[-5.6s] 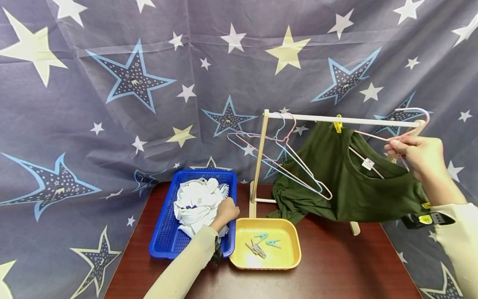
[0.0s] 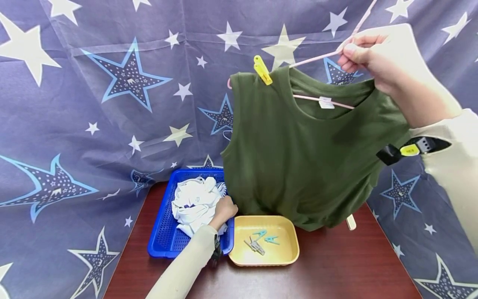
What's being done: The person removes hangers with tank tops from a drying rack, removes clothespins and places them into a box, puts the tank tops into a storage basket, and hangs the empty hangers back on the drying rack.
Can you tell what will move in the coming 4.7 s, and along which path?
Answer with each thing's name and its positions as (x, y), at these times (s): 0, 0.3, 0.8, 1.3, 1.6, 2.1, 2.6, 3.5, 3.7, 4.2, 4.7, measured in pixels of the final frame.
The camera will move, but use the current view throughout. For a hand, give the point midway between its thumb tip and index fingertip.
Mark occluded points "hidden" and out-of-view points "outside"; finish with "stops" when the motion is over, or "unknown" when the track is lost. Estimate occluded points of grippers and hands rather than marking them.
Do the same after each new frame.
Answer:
green tank top: (306, 158) (295, 167) (291, 174) (288, 180) (284, 188) (283, 194) (284, 200) (283, 203) (283, 206) stops
pink hanger: (332, 55) (320, 76) (308, 95) (301, 114) (294, 134) (291, 149) (291, 156) (286, 161) (285, 164) stops
yellow clothespin: (262, 70) (254, 89) (253, 102) (250, 125) (247, 147) (246, 160) (249, 166) (246, 174) (246, 178) stops
yellow clothespin: hidden hidden hidden (369, 132) (357, 146) (351, 161) (348, 166) (342, 174) (341, 174) hidden hidden
left hand: (228, 207) (227, 208) (228, 207) (228, 206) (228, 207) (227, 206) (227, 207) (228, 205) (227, 208) (220, 182) (238, 169)
right hand: (332, 50) (316, 72) (305, 93) (296, 113) (290, 131) (287, 147) (287, 155) (280, 160) (280, 164) stops

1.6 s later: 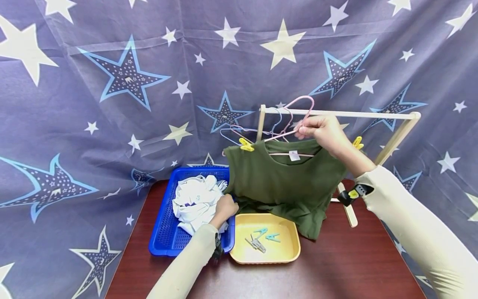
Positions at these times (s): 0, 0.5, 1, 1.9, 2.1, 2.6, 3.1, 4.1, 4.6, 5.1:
green tank top: (284, 187) (283, 193) (284, 198) (283, 201) (284, 204) (284, 205) stops
pink hanger: (294, 132) (291, 147) (292, 154) (286, 159) (285, 162) (286, 164) (287, 165) (285, 165) stops
yellow clothespin: (246, 145) (246, 159) (249, 164) (246, 172) (246, 176) (247, 178) (247, 177) (244, 179) stops
yellow clothespin: (358, 144) (352, 158) (349, 163) (343, 172) (342, 172) hidden hidden hidden hidden hidden
left hand: (228, 205) (228, 205) (227, 205) (229, 204) (227, 206) (220, 181) (238, 168) (237, 176) (234, 176) (233, 176)
right hand: (290, 129) (287, 144) (287, 153) (280, 158) (280, 162) (281, 164) (283, 163) (280, 164) stops

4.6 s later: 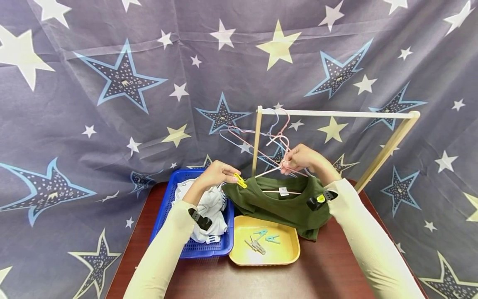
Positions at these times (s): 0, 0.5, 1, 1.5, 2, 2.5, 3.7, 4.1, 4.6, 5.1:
yellow clothespin: (240, 181) (240, 182) (240, 183) (240, 183) (240, 181) (238, 180) (253, 195) (259, 205) (262, 215) (263, 224)
left hand: (233, 177) (231, 177) (231, 177) (232, 177) (231, 175) (229, 174) (245, 188) (251, 197) (254, 207) (256, 216)

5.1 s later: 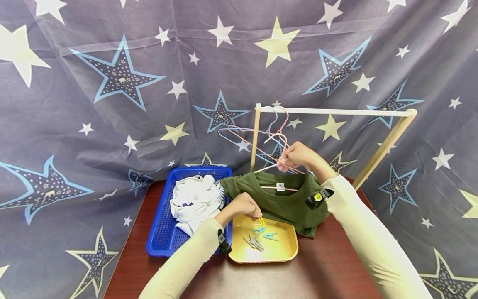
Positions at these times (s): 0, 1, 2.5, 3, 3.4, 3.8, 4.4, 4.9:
green tank top: (281, 205) (278, 205) (277, 206) (276, 203) (273, 205) (273, 209) (271, 213) (270, 214)
pink hanger: (278, 164) (277, 166) (273, 170) (272, 164) (269, 164) (267, 168) (266, 173) (264, 174)
yellow clothespin: (261, 222) (260, 234) stops
yellow clothespin: hidden hidden hidden hidden (315, 212) (292, 222) (285, 225) (280, 227)
left hand: (254, 214) (254, 227) (251, 231) stops
right hand: (274, 164) (271, 165) (268, 170) (267, 164) (264, 164) (260, 165) (260, 167) (259, 169)

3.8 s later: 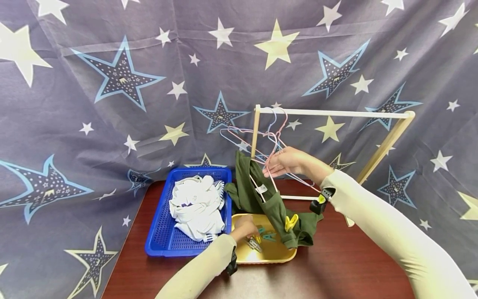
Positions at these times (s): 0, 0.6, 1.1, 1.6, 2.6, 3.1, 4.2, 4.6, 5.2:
green tank top: (272, 209) (270, 214) (269, 215) (270, 217) (275, 217) (286, 222) (291, 231) stops
pink hanger: (266, 169) (265, 174) (264, 175) (260, 180) stops
yellow clothespin: (291, 223) (283, 225) (279, 227) (272, 232) (276, 232) stops
left hand: (248, 233) (248, 233) (248, 233) (248, 232) (249, 198) (270, 220) (271, 228) stops
right hand: (260, 166) (259, 168) (258, 170) (252, 174) (254, 174) (253, 175) stops

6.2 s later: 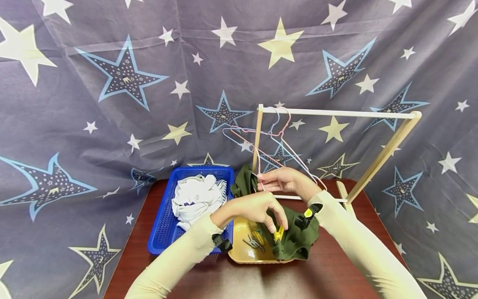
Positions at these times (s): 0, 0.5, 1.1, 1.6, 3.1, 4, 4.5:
green tank top: (293, 233) (294, 233) (294, 235) (293, 234) (293, 235) (283, 232) (280, 228)
pink hanger: (260, 180) (259, 181) (259, 181) (259, 181) (260, 181) (261, 173) (261, 171)
yellow clothespin: (279, 235) (279, 236) (277, 237) (275, 238) (279, 235) (280, 212) (279, 202)
left hand: (274, 229) (275, 230) (275, 231) (274, 231) (278, 224) (275, 205) (272, 195)

